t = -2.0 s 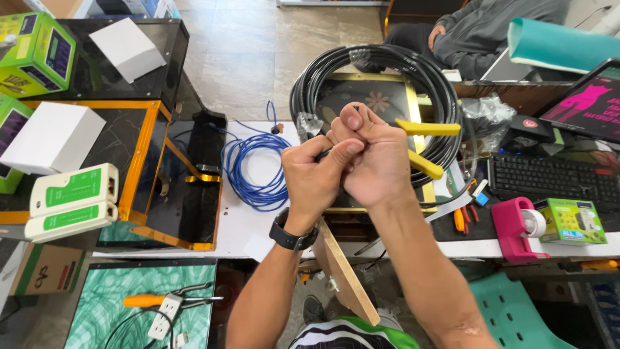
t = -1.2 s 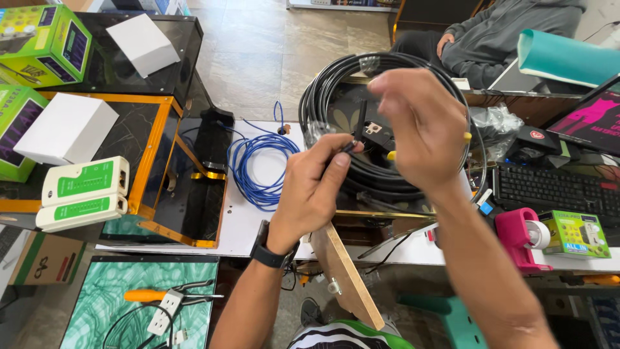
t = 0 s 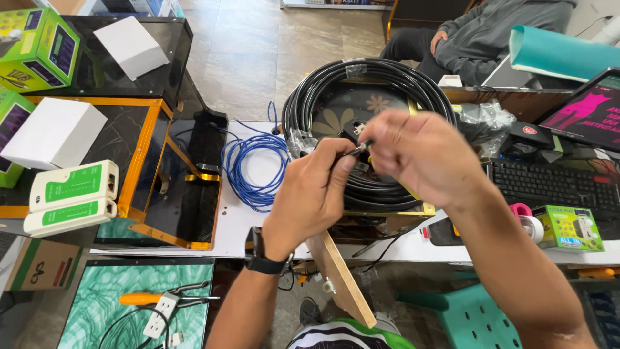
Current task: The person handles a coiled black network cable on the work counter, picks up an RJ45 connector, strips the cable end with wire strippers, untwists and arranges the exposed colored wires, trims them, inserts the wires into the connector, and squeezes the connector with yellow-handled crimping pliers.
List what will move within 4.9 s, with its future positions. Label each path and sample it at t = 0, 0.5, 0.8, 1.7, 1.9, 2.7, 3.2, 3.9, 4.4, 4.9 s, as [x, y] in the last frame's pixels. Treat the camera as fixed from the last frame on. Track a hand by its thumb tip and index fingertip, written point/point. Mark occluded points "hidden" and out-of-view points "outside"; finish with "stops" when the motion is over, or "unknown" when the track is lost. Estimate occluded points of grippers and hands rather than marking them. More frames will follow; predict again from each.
coiled black network cable: [369, 134] [371, 135] [373, 134] [377, 130] [378, 131] [386, 140] [383, 139] [383, 135] [391, 131] [395, 131]
yellow-handled crimping pliers: [363, 132] [363, 132] [363, 132] [363, 132] [363, 132] [363, 132] [387, 139] [385, 116] [389, 111] [389, 111]
short black cable jacket piece: hidden [365, 127] [371, 112] [354, 100] hidden hidden hidden hidden hidden hidden
left hand: [350, 158]/[350, 149] [350, 155]/[354, 156] [389, 163]/[379, 150] [335, 155]/[321, 182] [342, 168]/[351, 169] [365, 188]/[364, 179] [371, 154]/[377, 118] [376, 150]/[371, 122] [385, 147]/[372, 100] [394, 147]/[379, 123]
right hand: [382, 124]/[370, 139] [365, 128]/[352, 139] [384, 101]/[372, 127] [364, 89]/[346, 86] [371, 114]/[361, 105] [381, 149]/[377, 140] [380, 166]/[383, 125] [381, 145]/[381, 116] [400, 112]/[391, 95] [405, 118]/[394, 100]

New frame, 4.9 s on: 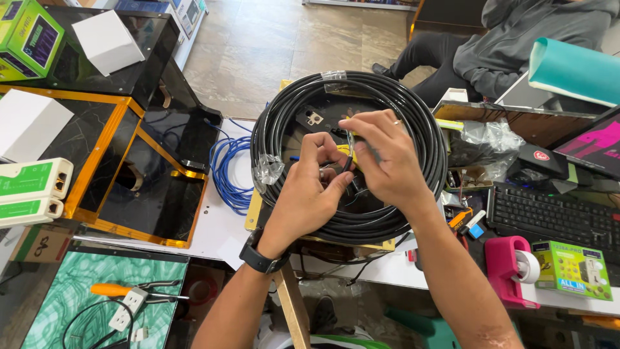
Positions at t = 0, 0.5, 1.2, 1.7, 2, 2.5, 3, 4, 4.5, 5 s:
left hand: [348, 173]/[332, 147] [345, 170]/[337, 133] [330, 155]/[331, 143] [332, 167]/[328, 138] [335, 169]/[340, 128] [329, 157]/[324, 166] [336, 158]/[339, 166] [333, 162]/[332, 172] [325, 160]/[327, 167] [311, 157]/[317, 173]
right hand: [361, 143]/[348, 123] [365, 140]/[361, 125] [354, 157]/[352, 143] [362, 151]/[351, 127] [363, 156]/[351, 130] [361, 154]/[351, 127] [359, 150]/[353, 148] [366, 157]/[357, 135] [360, 156]/[360, 141] [354, 168]/[356, 160]

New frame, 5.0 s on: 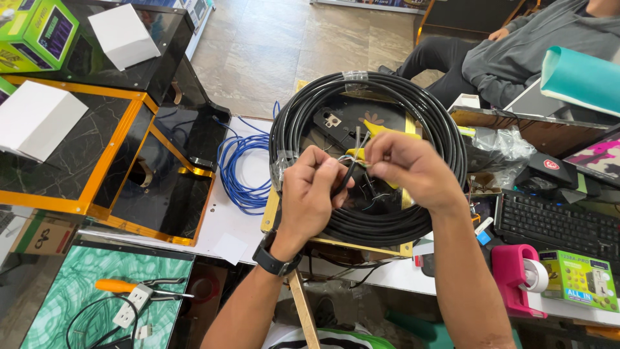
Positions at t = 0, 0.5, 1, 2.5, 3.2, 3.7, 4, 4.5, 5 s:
yellow-handled crimping pliers: [362, 137] [362, 137] [363, 142] [344, 216] [346, 214] [351, 201] [375, 135] [359, 149] [358, 146]
left hand: [333, 160]/[338, 176] [333, 155]/[334, 186] [337, 166]/[338, 195] [346, 188]/[354, 193] [342, 190]/[330, 199] [345, 185]/[323, 198] [333, 189]/[327, 202] [336, 197]/[342, 192] [338, 186]/[340, 176]
right hand: [376, 171]/[378, 163] [356, 190]/[374, 137] [372, 170]/[377, 117] [395, 228]/[343, 173] [394, 217]/[346, 180] [386, 218]/[358, 167] [392, 178]/[382, 117] [370, 178]/[364, 126] [381, 166]/[370, 171]

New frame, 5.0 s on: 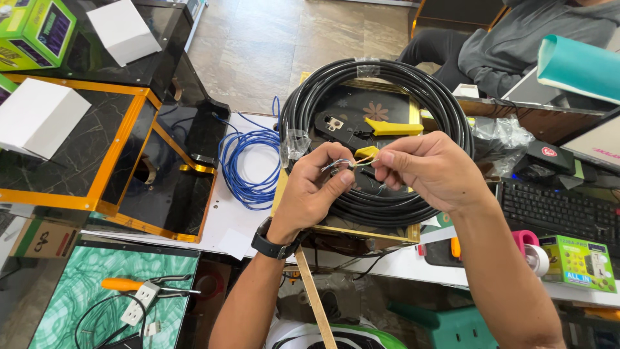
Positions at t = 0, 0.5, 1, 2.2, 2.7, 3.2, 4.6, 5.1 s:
left hand: [351, 175]/[352, 166] [364, 169]/[361, 160] [361, 165]/[359, 157] [355, 167]/[354, 164] [359, 167]/[357, 163] [362, 172]/[362, 164] [350, 160]/[348, 157] [342, 173]/[344, 170]
right hand: [392, 155]/[380, 161] [385, 152]/[399, 155] [400, 154]/[390, 147] [376, 150]/[382, 147] [365, 192]/[370, 187] [363, 184]/[363, 162] [360, 180]/[374, 179] [381, 154]/[374, 173]

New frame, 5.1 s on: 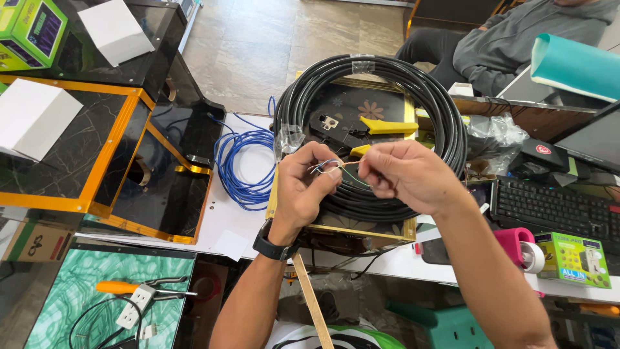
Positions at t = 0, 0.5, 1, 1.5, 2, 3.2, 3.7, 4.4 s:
left hand: [336, 171]/[337, 168] [332, 174]/[332, 173] [331, 170]/[331, 170] [332, 173]/[333, 171] [347, 164]/[343, 166] [335, 167]/[336, 159] [340, 172]/[338, 166] [331, 175]/[328, 170]
right hand: [375, 151]/[368, 170] [351, 171]/[347, 165] [366, 136]/[359, 136] [363, 157]/[356, 165] [362, 157]/[361, 148] [364, 159]/[368, 156] [360, 170]/[354, 165] [360, 157]/[359, 157]

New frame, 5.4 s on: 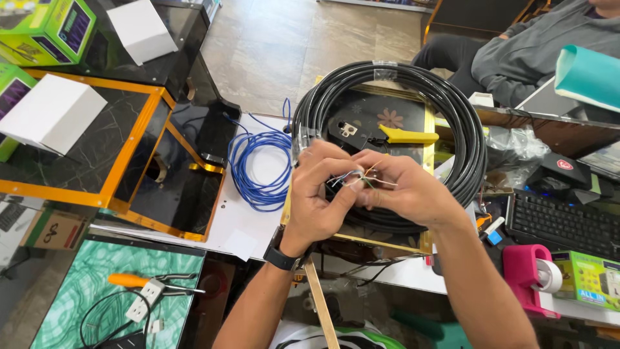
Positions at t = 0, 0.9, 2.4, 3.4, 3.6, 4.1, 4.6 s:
coiled black network cable: [388, 147] [367, 144] [360, 141] [367, 142] [367, 142] [364, 141] [359, 140]
left hand: [359, 185]/[356, 173] [295, 191]/[306, 180] [293, 178]/[299, 173] [308, 200]/[322, 171] [305, 197]/[322, 177] [298, 201]/[311, 175] [291, 180]/[295, 178]
right hand: [361, 193]/[351, 175] [342, 208]/[332, 205] [313, 217]/[308, 211] [322, 218]/[319, 210] [316, 219]/[314, 211] [307, 216]/[307, 212] [297, 209]/[295, 199]

